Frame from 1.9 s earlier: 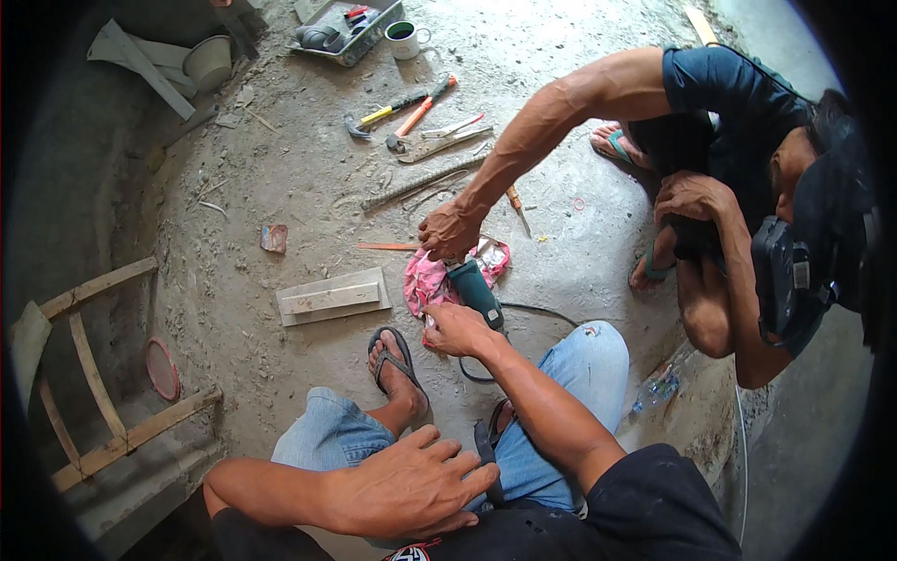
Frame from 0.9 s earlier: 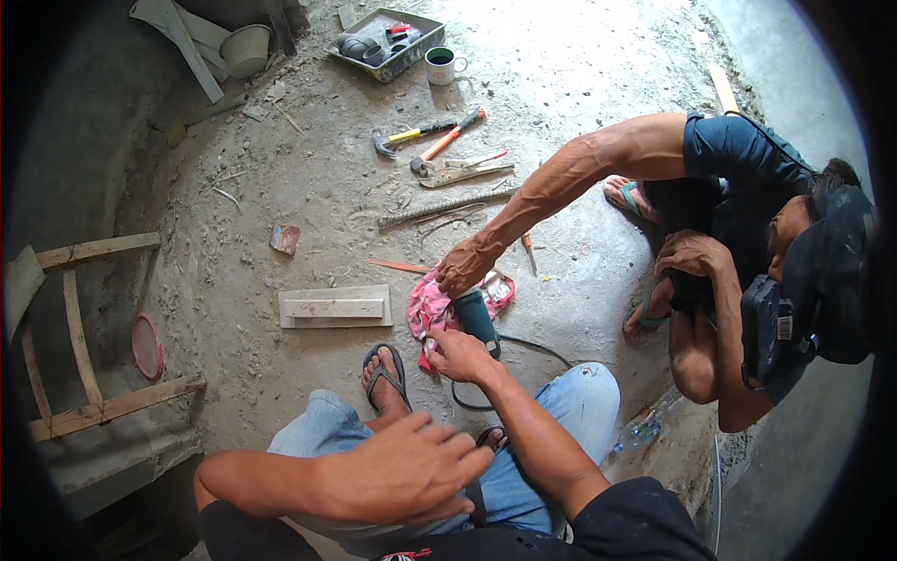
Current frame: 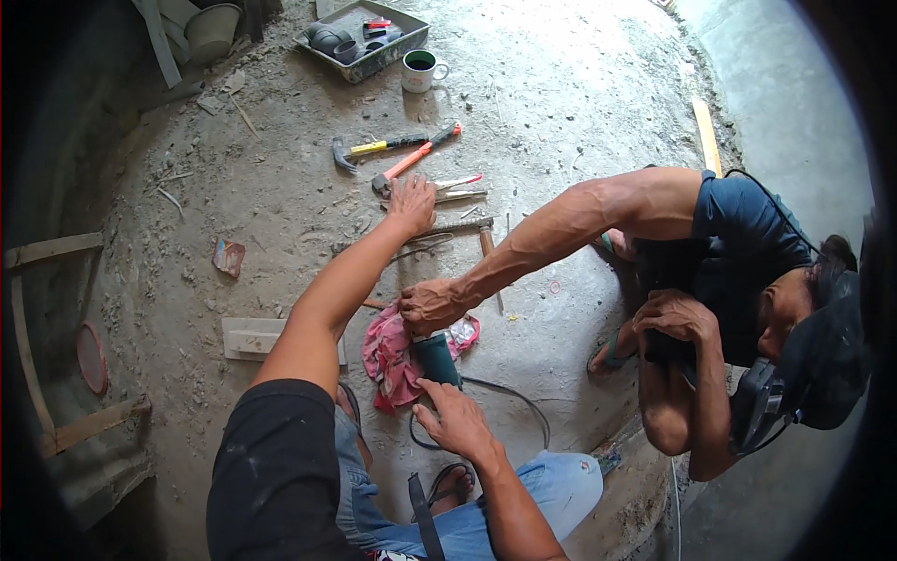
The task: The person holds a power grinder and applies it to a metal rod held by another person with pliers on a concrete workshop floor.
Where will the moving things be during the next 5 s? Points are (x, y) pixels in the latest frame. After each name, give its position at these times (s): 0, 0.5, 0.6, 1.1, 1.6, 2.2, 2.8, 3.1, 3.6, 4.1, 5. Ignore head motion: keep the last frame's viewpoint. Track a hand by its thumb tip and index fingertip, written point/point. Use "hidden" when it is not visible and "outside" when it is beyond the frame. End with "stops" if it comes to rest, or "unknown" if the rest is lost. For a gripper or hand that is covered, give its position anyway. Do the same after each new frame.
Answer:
silver locking pliers with red lever tip: (444, 192) (446, 191) (449, 191) (442, 196) (345, 232) (287, 470) (328, 416) (327, 424) (332, 419) (335, 420) (356, 421)
left hand: (432, 216)/(428, 192) (428, 201)/(431, 185) (430, 202)/(432, 188) (426, 204)/(427, 195) (352, 230)/(347, 225) (321, 435)/(329, 419) (327, 428)/(357, 385) (347, 400)/(361, 396) (359, 403)/(371, 390) (367, 406)/(375, 397) (368, 395)/(380, 398)

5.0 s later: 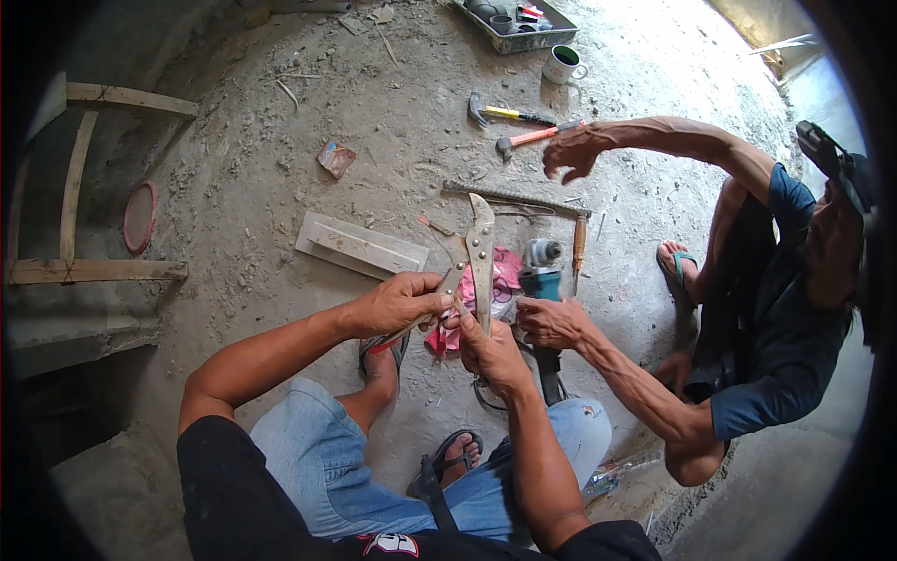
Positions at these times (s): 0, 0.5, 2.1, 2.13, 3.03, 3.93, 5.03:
silver locking pliers with red lever tip: (472, 283) (491, 272) (552, 287) (554, 288) (638, 298) (600, 310) (645, 263)
left hand: (452, 300)/(457, 311) (470, 296)/(480, 301) (528, 288)/(538, 297) (531, 289)/(540, 298) (616, 314)/(614, 323) (577, 321)/(564, 331) (655, 247)/(587, 253)
right hand: (465, 316)/(446, 328) (478, 314)/(458, 309) (523, 333)/(487, 338) (525, 333)/(489, 337) (625, 352)/(592, 346) (564, 356)/(519, 369) (637, 253)/(540, 277)

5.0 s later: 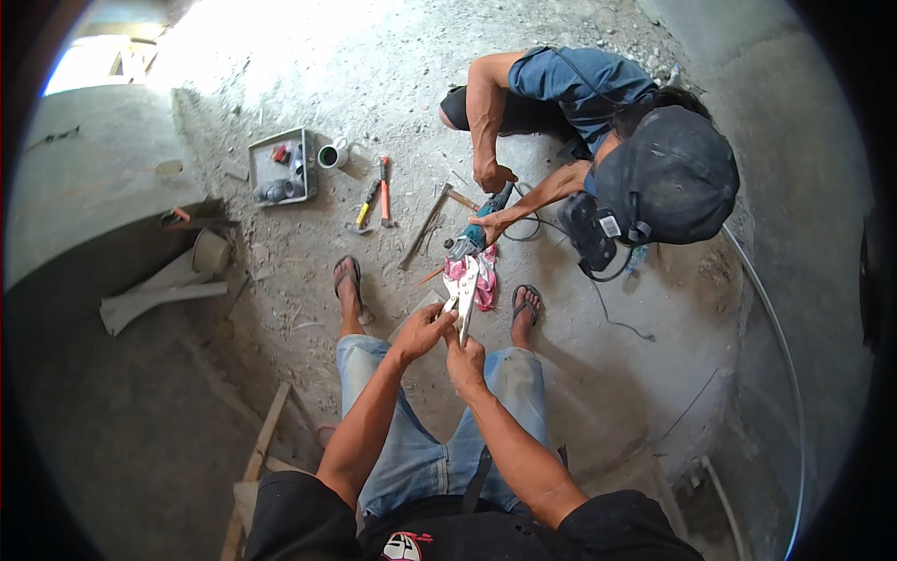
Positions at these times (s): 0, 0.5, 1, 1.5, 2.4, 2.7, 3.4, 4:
silver locking pliers with red lever tip: (462, 295) (450, 279) (446, 275) (448, 274) (449, 281) (448, 281) (449, 285) (447, 289)
left hand: (453, 314)/(450, 313) (441, 303)/(437, 285) (437, 296)/(438, 286) (440, 293)/(440, 280) (438, 304)/(437, 281) (437, 303)/(438, 281) (438, 306)/(441, 283) (437, 311)/(437, 286)
right hand: (450, 325)/(448, 343) (421, 298)/(427, 301) (417, 292)/(426, 289) (420, 289)/(426, 292) (417, 300)/(425, 298) (415, 303)/(422, 306) (415, 307)/(427, 302) (413, 310)/(421, 302)

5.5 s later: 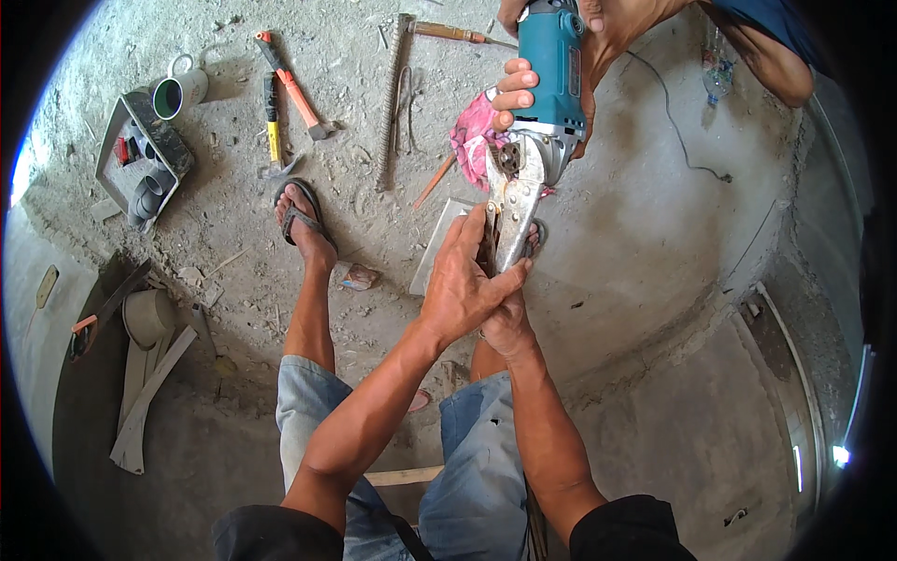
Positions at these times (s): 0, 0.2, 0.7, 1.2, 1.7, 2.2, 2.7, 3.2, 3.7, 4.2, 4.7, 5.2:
silver locking pliers with red lever tip: (512, 212) (511, 211) (521, 208) (520, 209) (518, 207) (501, 201) (470, 208) (450, 198) (449, 200) (457, 199) (462, 197) (465, 201)
left hand: (529, 271)/(491, 211) (528, 270)/(485, 213) (530, 265)/(490, 211) (523, 264)/(489, 210) (527, 242)/(494, 221) (511, 234)/(483, 227) (493, 222)/(473, 220) (482, 219)/(472, 211) (480, 216)/(469, 209) (482, 214)/(472, 208) (490, 220)/(481, 214) (484, 217)/(473, 214)
right hand: (472, 285)/(482, 241) (472, 284)/(483, 240) (474, 286)/(484, 243) (465, 286)/(485, 249) (456, 273)/(491, 239) (446, 271)/(478, 240) (449, 329)/(459, 316) (446, 322)/(451, 313) (440, 323)/(449, 314) (449, 315)/(456, 314) (463, 318)/(455, 313) (466, 313)/(456, 320)

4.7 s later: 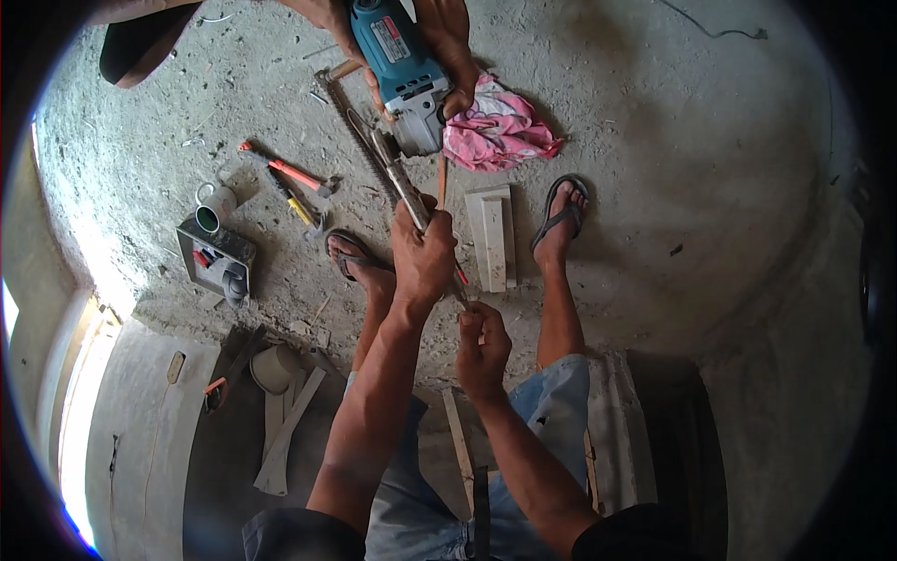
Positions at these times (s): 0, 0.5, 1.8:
silver locking pliers with red lever tip: (412, 205) (420, 205) (465, 171)
left hand: (441, 215)/(439, 211) (442, 213)/(436, 213) (470, 203)/(449, 199)
right hand: (461, 315)/(463, 311) (461, 310)/(463, 317) (463, 292)/(475, 265)

